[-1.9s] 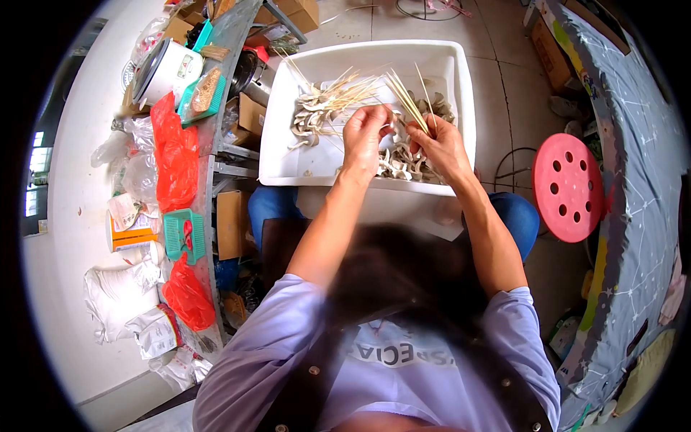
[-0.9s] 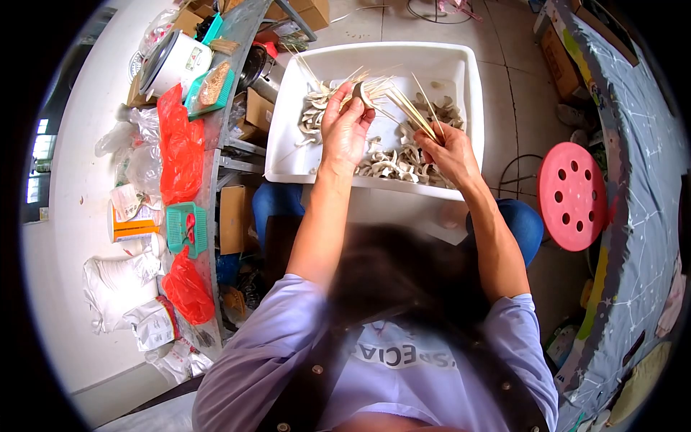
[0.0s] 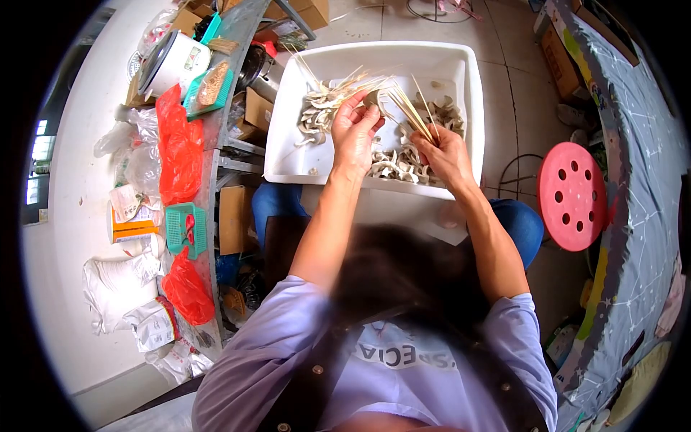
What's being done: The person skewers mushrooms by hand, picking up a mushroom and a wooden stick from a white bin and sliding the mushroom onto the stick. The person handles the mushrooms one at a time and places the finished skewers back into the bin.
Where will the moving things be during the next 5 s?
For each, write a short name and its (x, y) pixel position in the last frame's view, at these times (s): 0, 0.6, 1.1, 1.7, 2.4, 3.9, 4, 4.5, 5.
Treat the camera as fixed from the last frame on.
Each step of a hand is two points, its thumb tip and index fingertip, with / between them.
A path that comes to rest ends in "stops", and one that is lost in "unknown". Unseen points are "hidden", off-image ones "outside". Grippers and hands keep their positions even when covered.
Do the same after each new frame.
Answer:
bundle of wooden skewers: (416, 118) (483, 95) (456, 88) (425, 113) (424, 114) (420, 114) (422, 113) (420, 113) (476, 92)
grey oyster mushroom: (373, 100) (325, 95) hidden hidden hidden hidden hidden hidden hidden
grey oyster mushroom: hidden hidden hidden (409, 126) (375, 103) (375, 104) (378, 104) (383, 110) (309, 105)
left hand: (376, 108)/(367, 93) (322, 91)/(304, 97) (402, 127)/(394, 117) (413, 116)/(411, 120) (372, 110)/(366, 94) (373, 107)/(367, 97) (376, 109)/(371, 99) (383, 113)/(376, 106) (300, 97)/(299, 100)
right hand: (416, 137)/(416, 143) (467, 105)/(453, 105) (449, 103)/(442, 106) (423, 135)/(418, 140) (421, 140)/(418, 138) (415, 139)/(410, 142) (416, 138)/(411, 141) (416, 138)/(411, 141) (463, 107)/(449, 106)

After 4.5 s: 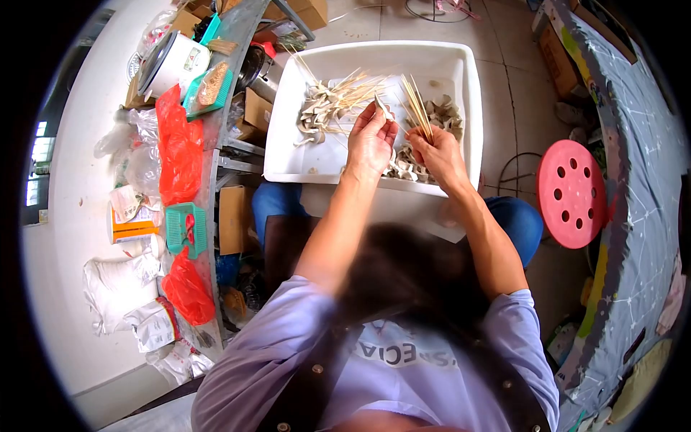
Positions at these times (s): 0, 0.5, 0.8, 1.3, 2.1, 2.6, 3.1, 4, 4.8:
bundle of wooden skewers: (419, 111) (474, 89) (465, 90) (456, 93) (410, 123) (409, 122) (406, 124) (402, 124) (400, 125)
grey oyster mushroom: (382, 108) (308, 104) hidden hidden hidden hidden hidden hidden hidden
grey oyster mushroom: hidden hidden hidden (402, 129) (369, 106) (360, 102) (360, 100) (360, 103) (369, 108)
left hand: (382, 112)/(375, 104) (299, 96)/(299, 100) (417, 149)/(418, 139) (402, 139)/(399, 124) (365, 109)/(361, 99) (358, 105)/(360, 101) (357, 104)/(362, 100) (358, 104)/(362, 106) (369, 114)/(372, 115)
right hand: (415, 136)/(410, 139) (461, 104)/(447, 104) (453, 102)/(441, 104) (449, 110)/(436, 113) (412, 144)/(406, 148) (412, 144)/(406, 146) (412, 145)/(407, 148) (406, 145)/(401, 148) (406, 143)/(404, 147)

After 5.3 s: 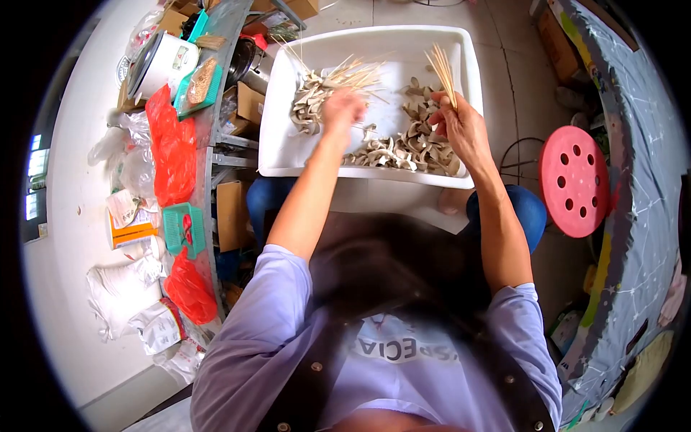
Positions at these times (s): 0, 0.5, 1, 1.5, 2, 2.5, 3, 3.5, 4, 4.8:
bundle of wooden skewers: (445, 80) (432, 80) (412, 104) (422, 103) (414, 107) (414, 106) (415, 108) (411, 109) (408, 112) (444, 80)
grey oyster mushroom: hidden hidden (391, 115) (381, 113) (352, 89) (354, 88) (353, 86) (359, 88) (361, 95) hidden
left hand: (363, 103)/(361, 100) (380, 132)/(376, 127) (383, 105)/(387, 105) (378, 101)/(378, 99) (347, 93)/(340, 85) (347, 89)/(343, 82) (347, 90)/(343, 81) (359, 93)/(356, 85) (354, 93)/(354, 94) (357, 100)/(358, 103)
right hand: (443, 100)/(434, 99) (438, 98)/(436, 106) (421, 118)/(419, 126) (416, 122)/(418, 126) (413, 130)/(416, 131) (411, 129)/(413, 130) (413, 131)/(414, 134) (404, 130)/(407, 136) (402, 133)/(405, 139) (435, 103)/(425, 110)

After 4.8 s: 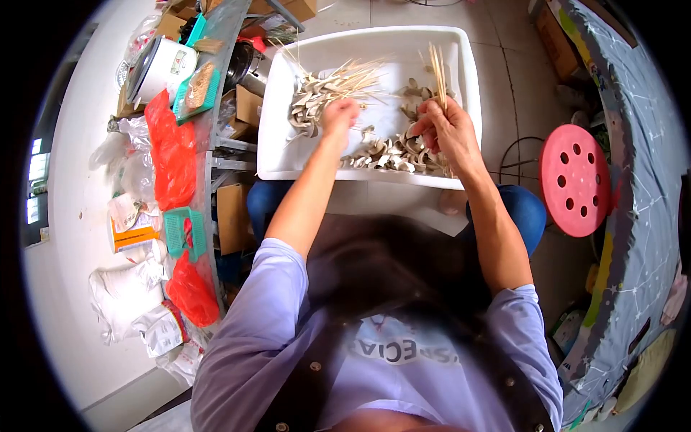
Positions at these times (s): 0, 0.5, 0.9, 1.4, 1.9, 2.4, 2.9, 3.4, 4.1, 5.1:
bundle of wooden skewers: (439, 81) (431, 81) (433, 85) (421, 101) (411, 107) (408, 109) (406, 111) (406, 110) (403, 112) (438, 81)
grey oyster mushroom: hidden hidden hidden (384, 103) (370, 93) (360, 87) (362, 88) (358, 86) (365, 92) hidden
left hand: (355, 102)/(355, 105) (372, 130)/(376, 129) (371, 129)/(374, 128) (379, 104)/(383, 93) (364, 97)/(370, 98) (352, 92)/(359, 89) (355, 91)/(364, 91) (350, 90)/(362, 89) (360, 95)/(363, 99) (344, 91)/(344, 93)
right hand: (431, 104)/(421, 111) (426, 103)/(418, 111) (429, 106)/(421, 114) (416, 119)/(415, 123) (408, 124)/(409, 131) (407, 129)/(407, 131) (401, 126)/(403, 134) (404, 128)/(406, 137) (400, 129)/(405, 138) (430, 104)/(419, 107)

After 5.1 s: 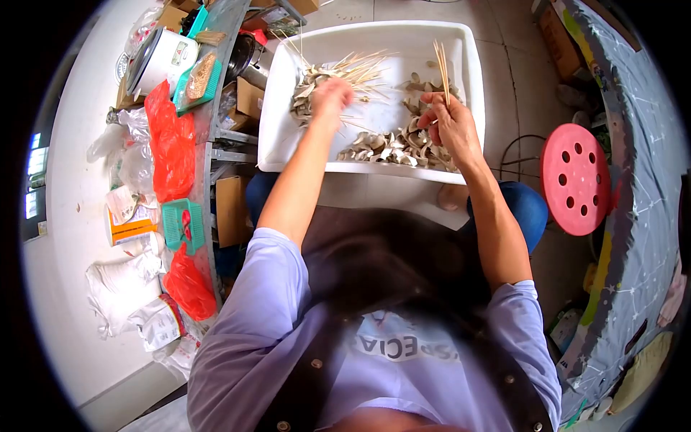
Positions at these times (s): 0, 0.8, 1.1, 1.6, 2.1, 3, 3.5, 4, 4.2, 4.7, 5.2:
bundle of wooden skewers: (444, 76) (425, 89) (423, 93) (418, 97) (416, 99) (414, 100) (457, 83) (442, 84) (428, 85) (413, 100) (412, 97)
grey oyster mushroom: hidden hidden (382, 113) (372, 92) (355, 81) (366, 84) (321, 74) hidden hidden hidden hidden
grey oyster mushroom: hidden hidden hidden hidden hidden hidden hidden hidden (390, 109) (372, 93) (387, 102)
left hand: (348, 84)/(348, 85) (383, 136)/(377, 133) (381, 105)/(381, 101) (370, 92)/(366, 80) (349, 82)/(347, 72) (364, 86)/(356, 77) (330, 68)/(329, 72) (385, 127)/(385, 119) (387, 110)/(391, 105) (378, 90)/(372, 75) (390, 101)/(382, 87)
right hand: (435, 97)/(424, 100) (428, 106)/(427, 111) (424, 116)/(425, 114) (416, 123)/(420, 121) (415, 124)/(418, 123) (409, 121)/(413, 122) (445, 95)/(440, 100) (433, 98)/(427, 105) (422, 104)/(416, 110) (412, 115)/(409, 119) (410, 115)/(403, 116)

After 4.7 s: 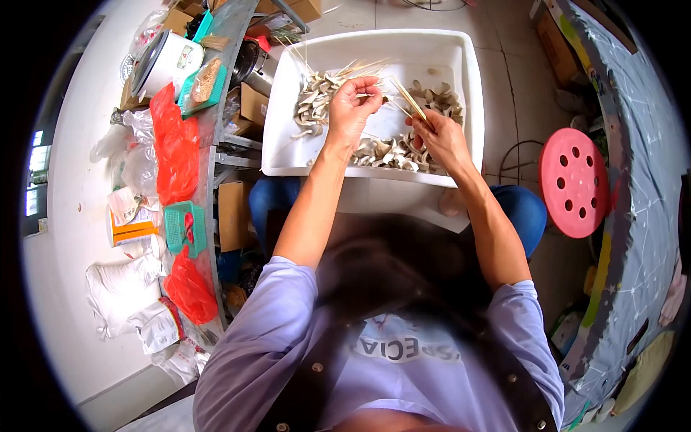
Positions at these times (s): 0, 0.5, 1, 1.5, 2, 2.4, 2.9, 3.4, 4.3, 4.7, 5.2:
bundle of wooden skewers: (415, 106) (414, 103) (413, 103) (409, 107) (405, 107) (408, 110) (450, 83) (433, 88) (422, 99) (410, 111) (425, 98)
grey oyster mushroom: (376, 98) (390, 107) (394, 111) (362, 91) (369, 90) (381, 96) hidden hidden hidden hidden hidden
left hand: (381, 96)/(376, 82) (393, 107)/(385, 94) (387, 108)/(386, 102) (354, 87)/(353, 81) (361, 89)/(360, 80) (374, 95)/(371, 87) (324, 77)/(332, 77) (362, 143)/(363, 141) (390, 108)/(392, 99) (397, 104)/(395, 106) (378, 96)/(385, 95)
right hand: (414, 120)/(411, 124) (413, 120)/(406, 121) (413, 120)/(407, 120) (410, 123)/(405, 127) (408, 126)/(403, 129) (409, 127)/(403, 132) (444, 99)/(440, 96) (427, 105)/(417, 110) (423, 110)/(413, 125) (409, 123)/(401, 138) (413, 118)/(410, 123)

